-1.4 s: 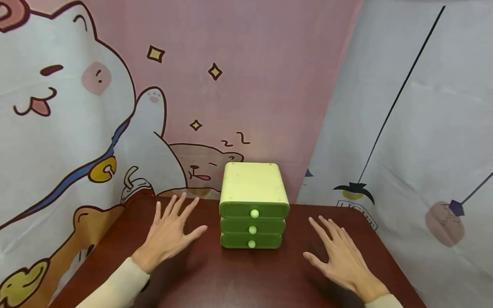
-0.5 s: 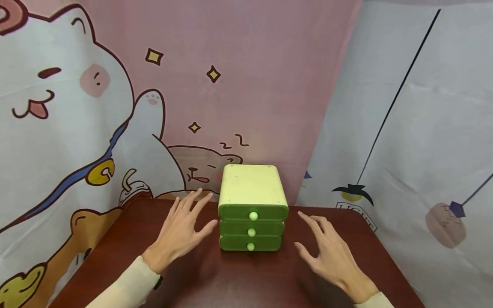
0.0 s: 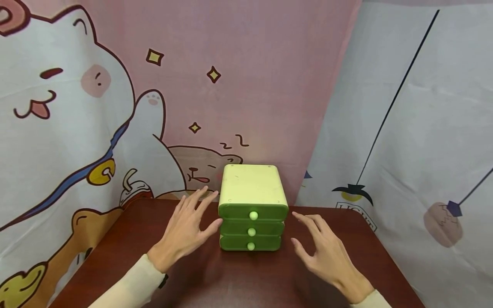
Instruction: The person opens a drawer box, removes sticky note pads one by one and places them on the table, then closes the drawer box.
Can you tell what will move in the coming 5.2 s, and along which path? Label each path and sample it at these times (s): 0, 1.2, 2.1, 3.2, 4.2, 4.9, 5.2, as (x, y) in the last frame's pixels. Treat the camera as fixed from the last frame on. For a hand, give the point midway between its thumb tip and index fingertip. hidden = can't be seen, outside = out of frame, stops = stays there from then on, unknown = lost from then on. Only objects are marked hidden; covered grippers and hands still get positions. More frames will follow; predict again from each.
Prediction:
right hand: (300, 228) (277, 228) (264, 225) (257, 222) (260, 222) stops

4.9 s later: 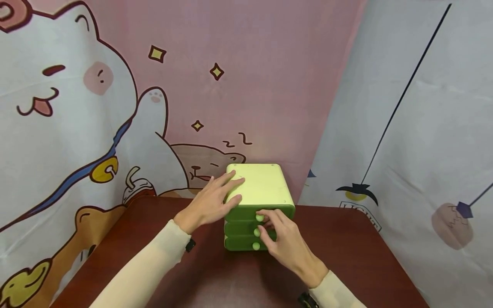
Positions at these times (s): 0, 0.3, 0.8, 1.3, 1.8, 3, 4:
green plastic drawer with round knob: (260, 213) (259, 214) (259, 215) (260, 217) (261, 221) (262, 226) (262, 231)
right hand: (264, 222) (264, 223) (263, 226) (264, 230) (266, 235) (265, 243) (267, 253)

